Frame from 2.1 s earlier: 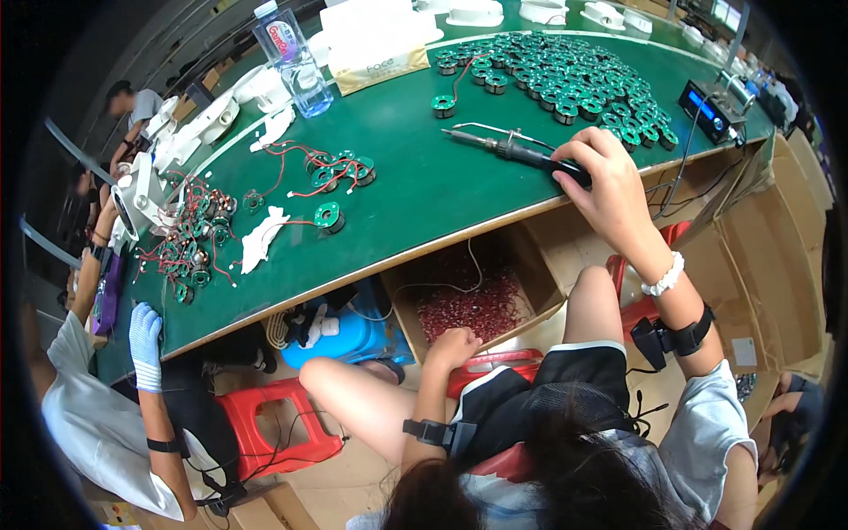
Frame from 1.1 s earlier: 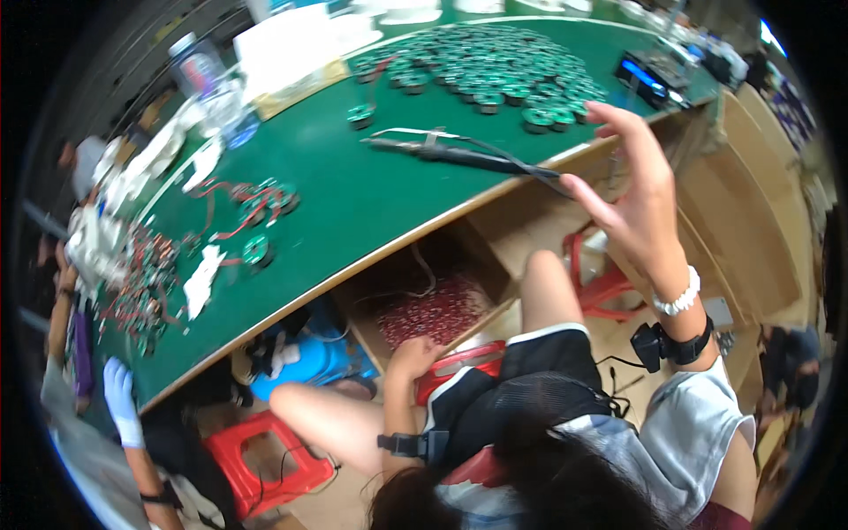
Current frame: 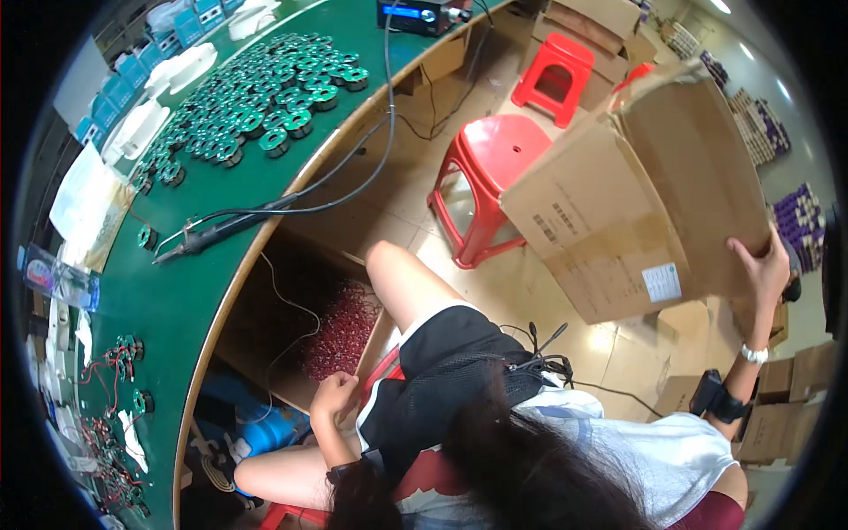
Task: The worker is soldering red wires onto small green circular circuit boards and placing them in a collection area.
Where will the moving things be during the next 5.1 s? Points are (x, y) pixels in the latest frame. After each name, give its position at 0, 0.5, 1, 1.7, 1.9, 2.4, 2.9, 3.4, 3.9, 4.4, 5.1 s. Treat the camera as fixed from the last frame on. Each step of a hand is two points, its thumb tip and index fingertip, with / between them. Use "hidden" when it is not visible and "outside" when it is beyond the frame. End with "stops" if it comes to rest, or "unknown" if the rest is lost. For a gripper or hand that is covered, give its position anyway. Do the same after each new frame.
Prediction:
large open cardboard box: (649, 199) (606, 334) (613, 335) (600, 283) (582, 298) stops
red plastic stool: (488, 179) (488, 179) (488, 179) (488, 179) (488, 179) (491, 169) (494, 193) (528, 216) (524, 222) (532, 218) (530, 206)
left hand: (355, 378)/(352, 386) (343, 388)/(342, 396) (327, 387)/(328, 391) (329, 389)/(332, 396) (335, 398)/(338, 405) (349, 395)/(346, 401) (347, 391)/(347, 399) (346, 391)/(344, 393) (349, 380)/(345, 383) stops
right hand: (737, 240)/(759, 217) (584, 396)/(589, 392) (571, 325)/(566, 338) (503, 310)/(519, 293) (509, 305)/(524, 301) (484, 172)/(503, 151) (515, 235)/(515, 181) (548, 264)/(561, 209) (554, 270)/(551, 215) (568, 262)/(569, 207) (569, 261)/(564, 207)

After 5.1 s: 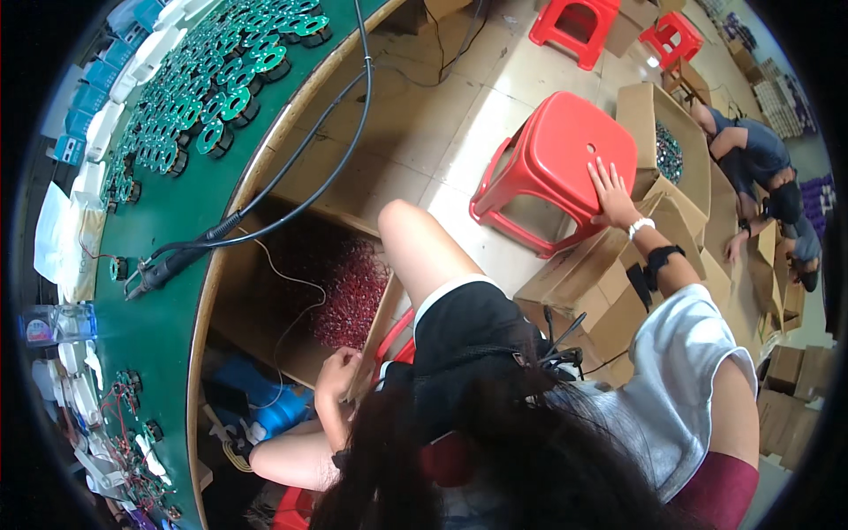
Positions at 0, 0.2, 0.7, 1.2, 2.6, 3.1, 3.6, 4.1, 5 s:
large open cardboard box: (607, 294) (607, 294) (624, 298) (650, 314) (665, 127) (643, 103) (626, 116) (609, 127) (555, 117)
red plastic stool: (556, 170) (554, 172) (523, 243) stops
left hand: (359, 356)/(356, 356) (359, 355)/(357, 354) (363, 357)/(363, 354) (362, 373)/(358, 369) (349, 366)/(353, 361) (360, 346)/(364, 342) (363, 343)/(366, 341) (368, 346)/(369, 344) (359, 368)/(360, 367)
right hand: (596, 222)/(593, 162) (595, 228)/(590, 171) (581, 381)/(597, 359) (675, 347)/(681, 340) (754, 209)/(756, 199) (736, 210)/(743, 200) (730, 265)/(742, 245) (584, 331)/(588, 329) (534, 289)/(543, 282)

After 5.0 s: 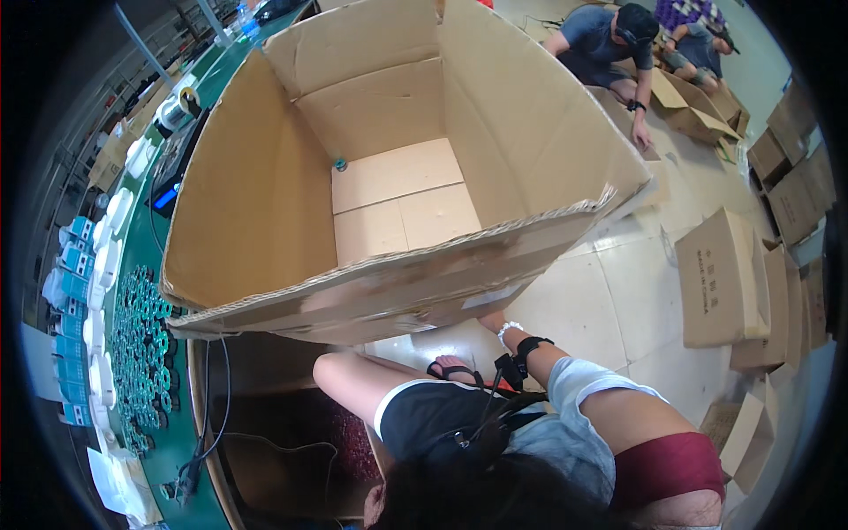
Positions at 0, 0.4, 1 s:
large open cardboard box: (398, 192) (391, 185) (388, 168)
right hand: (488, 333)/(492, 321) (488, 319)/(491, 307) (501, 347)/(493, 337)

